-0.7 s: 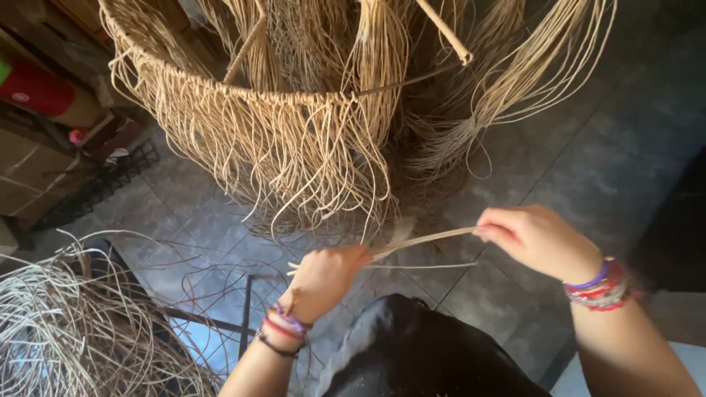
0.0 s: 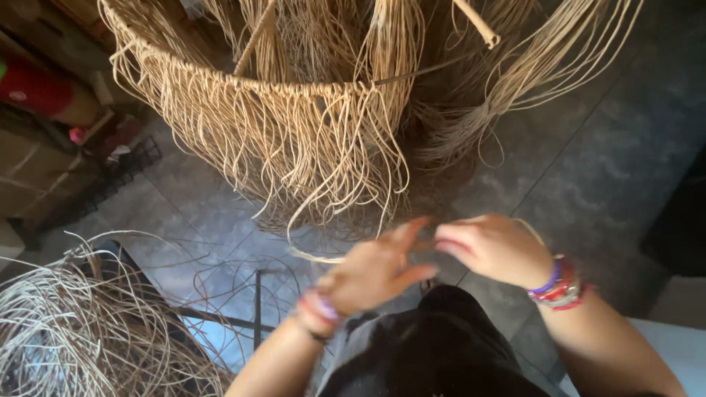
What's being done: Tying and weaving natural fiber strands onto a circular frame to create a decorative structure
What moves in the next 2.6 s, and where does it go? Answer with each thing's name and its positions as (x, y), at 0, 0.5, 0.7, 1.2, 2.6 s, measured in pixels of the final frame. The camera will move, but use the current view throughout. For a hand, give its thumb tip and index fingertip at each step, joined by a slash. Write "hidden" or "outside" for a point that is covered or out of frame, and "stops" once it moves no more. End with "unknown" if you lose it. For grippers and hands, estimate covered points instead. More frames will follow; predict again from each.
long tan fiber strand: (425, 244) (462, 180) (467, 162) (464, 118) (439, 88)
left hand: (431, 269)/(422, 231) (424, 183)/(422, 182) (423, 170)/(424, 169) (416, 151)/(409, 132) (441, 72)/(434, 68)
right hand: (449, 246)/(438, 239) (515, 177)/(491, 172) (526, 155)/(504, 158) (505, 99)/(490, 100) (462, 106)/(457, 96)

